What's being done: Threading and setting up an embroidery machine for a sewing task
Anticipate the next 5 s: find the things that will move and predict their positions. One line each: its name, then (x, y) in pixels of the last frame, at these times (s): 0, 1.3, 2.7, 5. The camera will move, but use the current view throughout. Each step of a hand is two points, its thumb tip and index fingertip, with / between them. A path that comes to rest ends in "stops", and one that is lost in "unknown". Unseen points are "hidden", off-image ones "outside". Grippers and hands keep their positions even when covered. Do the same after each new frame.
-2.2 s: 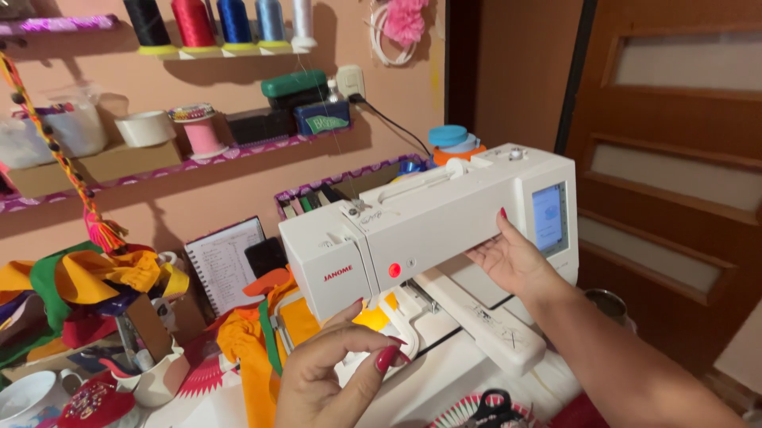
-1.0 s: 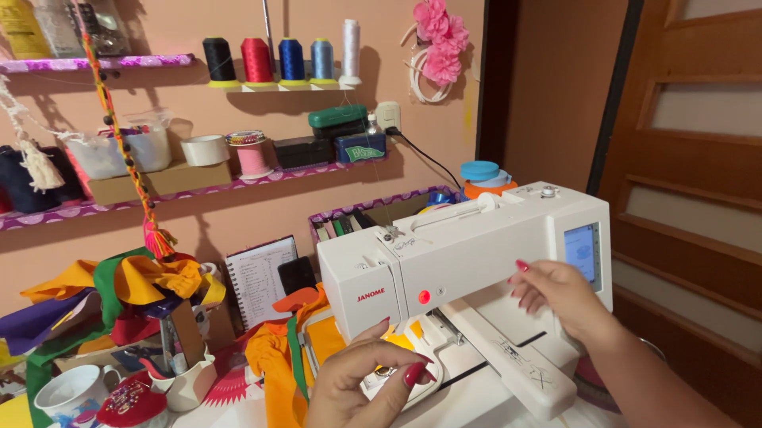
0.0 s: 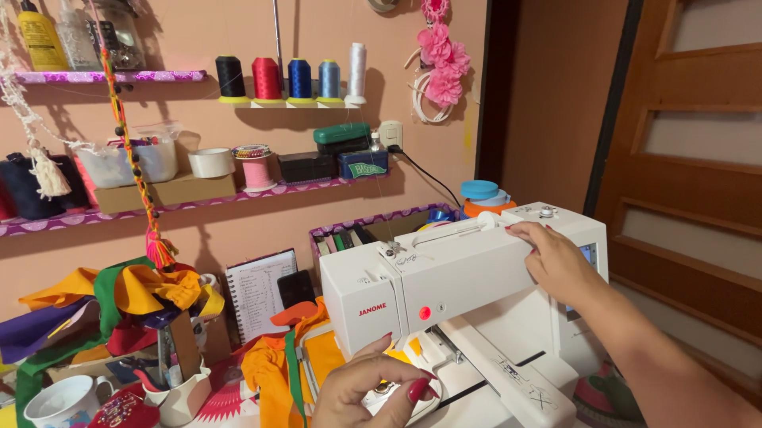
right hand: (539, 257)/(513, 231) (466, 290)/(434, 252) (533, 295)/(546, 230) unknown

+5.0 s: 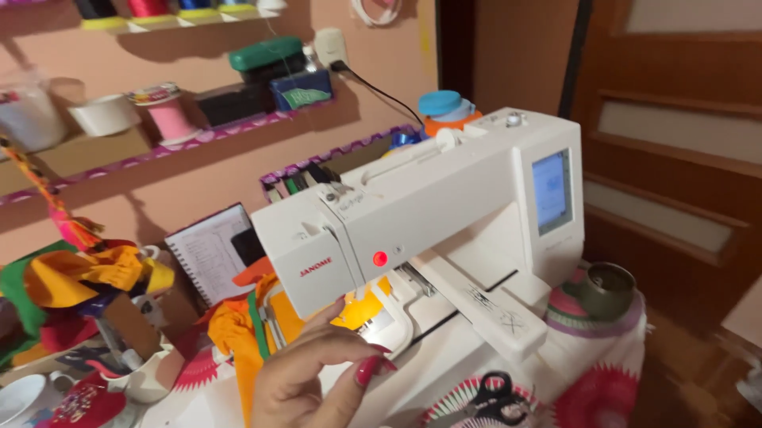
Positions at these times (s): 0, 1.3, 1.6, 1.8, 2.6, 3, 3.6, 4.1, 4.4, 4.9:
white embroidery thread: (387, 353) (406, 372) (408, 373) (409, 372) (404, 360) (397, 363) (393, 365) (398, 361) stops
left hand: (368, 355)/(375, 347) (398, 374)/(402, 368) (400, 375)/(403, 368) (400, 372)/(403, 367) (383, 358)/(402, 368) (346, 368)/(341, 331) (374, 375)/(383, 363) (387, 378)/(399, 379) (393, 379)/(404, 379) (400, 381)/(408, 381)

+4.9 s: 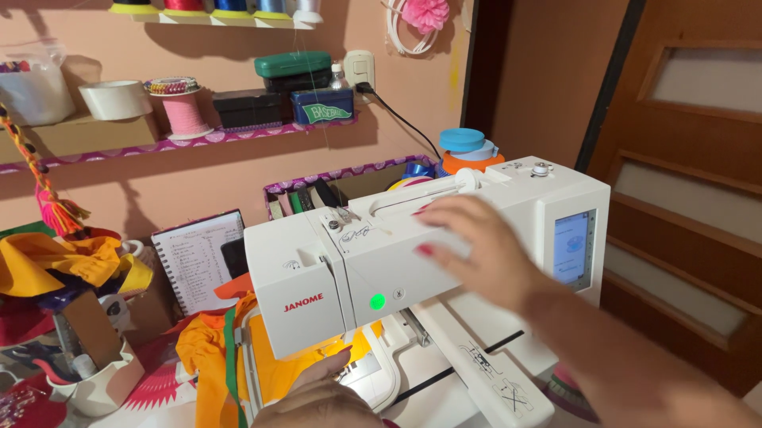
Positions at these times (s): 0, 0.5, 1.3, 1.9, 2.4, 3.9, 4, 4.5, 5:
white embroidery thread: (376, 407) (382, 406) (383, 408) (379, 410) (389, 416) (386, 421) stops
right hand: (430, 247)/(419, 219) (544, 170)/(543, 160) (547, 165)/(541, 160) (546, 158)/(542, 156) (413, 316)/(398, 301) (572, 181)/(554, 154) (572, 181)/(556, 154) (573, 183)/(558, 156) (585, 177)/(566, 151)

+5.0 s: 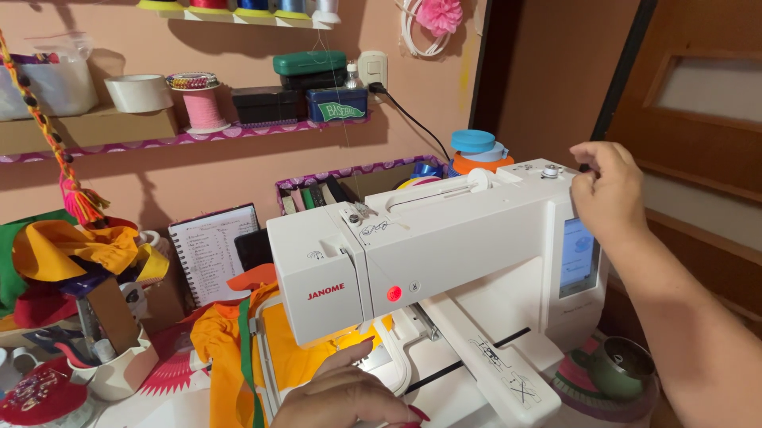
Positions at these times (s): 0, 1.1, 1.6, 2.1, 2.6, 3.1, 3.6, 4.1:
left hand: outside/(421, 425) (416, 427)/(419, 424) outside/(420, 422) (416, 422)/(426, 420) (447, 406)/(452, 402) (422, 412)/(430, 411) (414, 408)/(422, 409) (415, 408)/(423, 411)
right hand: (593, 178)/(575, 153) (581, 181)/(568, 153) (593, 181)/(580, 158) (590, 188)/(577, 166) (585, 182)/(577, 171) stops

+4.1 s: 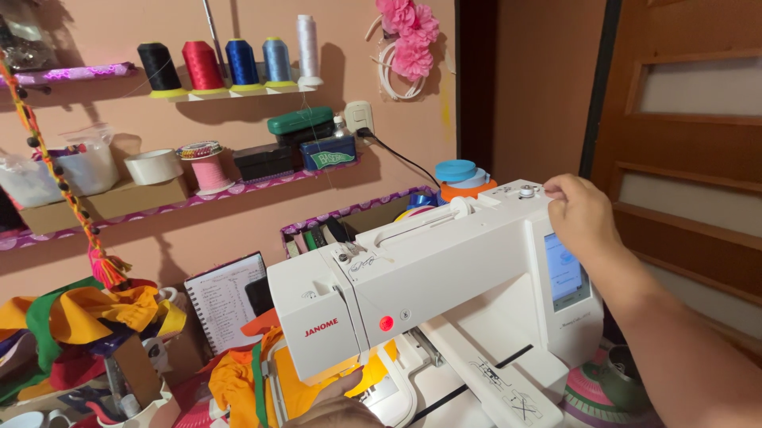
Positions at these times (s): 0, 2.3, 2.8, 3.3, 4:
white embroidery thread: hidden hidden hidden (394, 420) outside
right hand: (557, 198)/(547, 189) (381, 316)/(385, 261) (385, 314)/(381, 260) (430, 247)/(426, 221) (522, 189)/(524, 187)

